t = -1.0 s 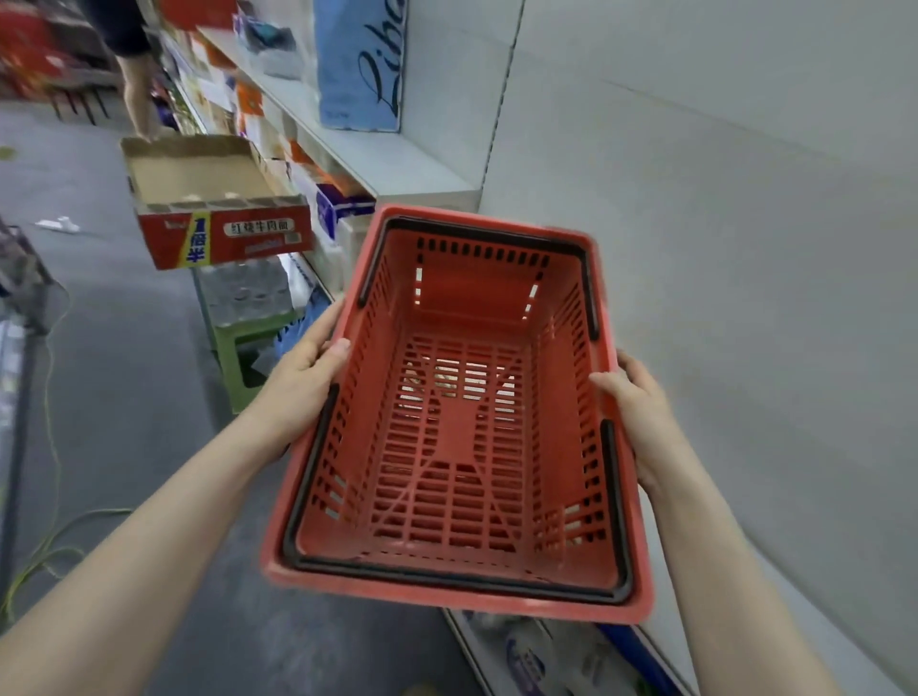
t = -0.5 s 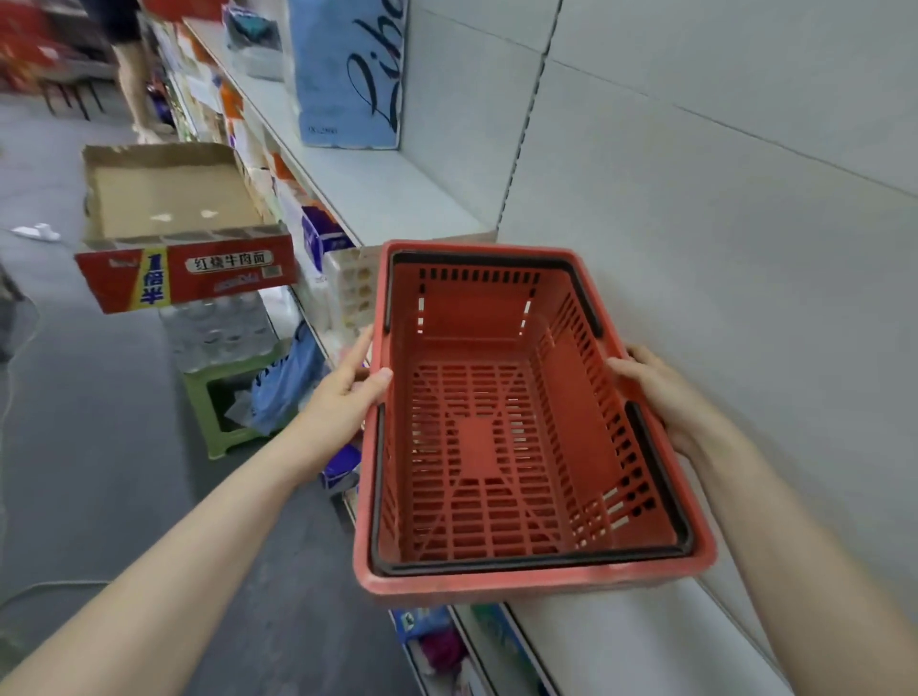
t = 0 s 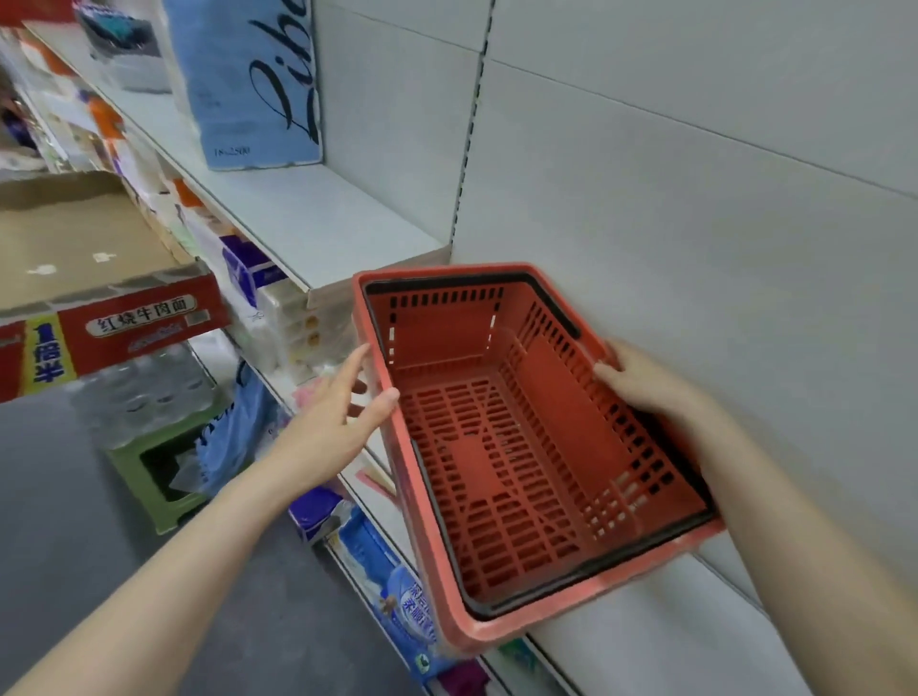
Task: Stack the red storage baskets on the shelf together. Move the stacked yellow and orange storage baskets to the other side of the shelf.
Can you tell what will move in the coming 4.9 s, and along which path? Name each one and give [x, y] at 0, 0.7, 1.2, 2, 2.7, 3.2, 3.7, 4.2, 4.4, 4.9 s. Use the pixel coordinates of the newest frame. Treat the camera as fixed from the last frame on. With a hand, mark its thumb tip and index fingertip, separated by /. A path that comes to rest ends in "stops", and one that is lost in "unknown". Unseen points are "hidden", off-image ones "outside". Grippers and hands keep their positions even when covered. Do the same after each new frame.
nested red shopping baskets: [509, 452] [469, 427] [472, 379] [456, 367] stops
left hand: [401, 392]/[374, 333] [376, 403]/[378, 369] [393, 358]/[405, 345] [487, 483]/[512, 470] outside unknown
right hand: [596, 370]/[592, 358] [397, 526]/[454, 484] [496, 471]/[541, 461] outside/[703, 671] unknown

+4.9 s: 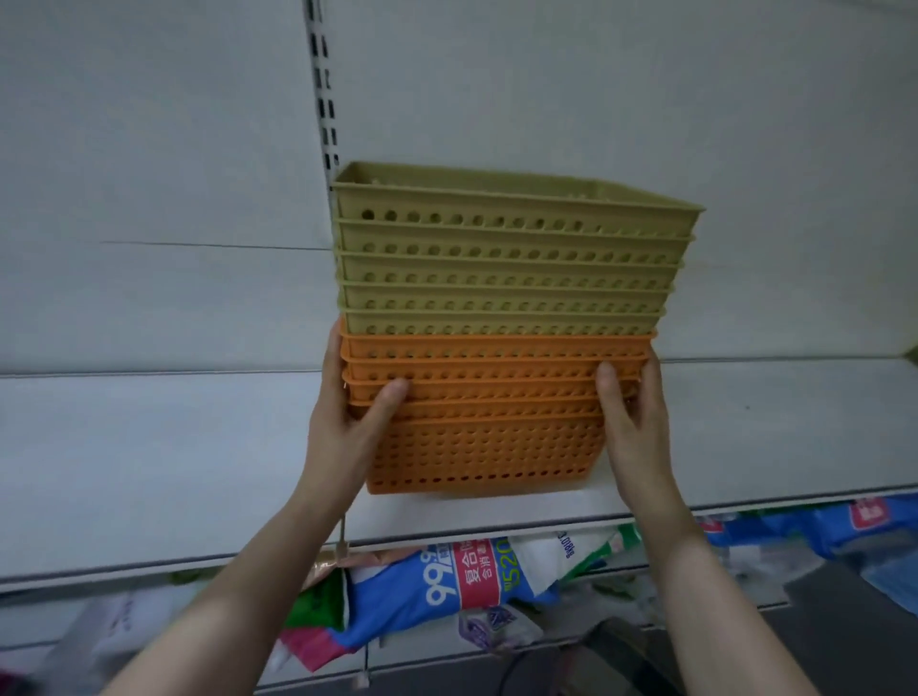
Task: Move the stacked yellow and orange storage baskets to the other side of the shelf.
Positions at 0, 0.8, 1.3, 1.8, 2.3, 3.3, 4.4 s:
stack of yellow and orange baskets: [502, 333] [97, 217] outside hidden hidden outside outside
right hand: [605, 366]/[623, 328] outside/[167, 88] unknown

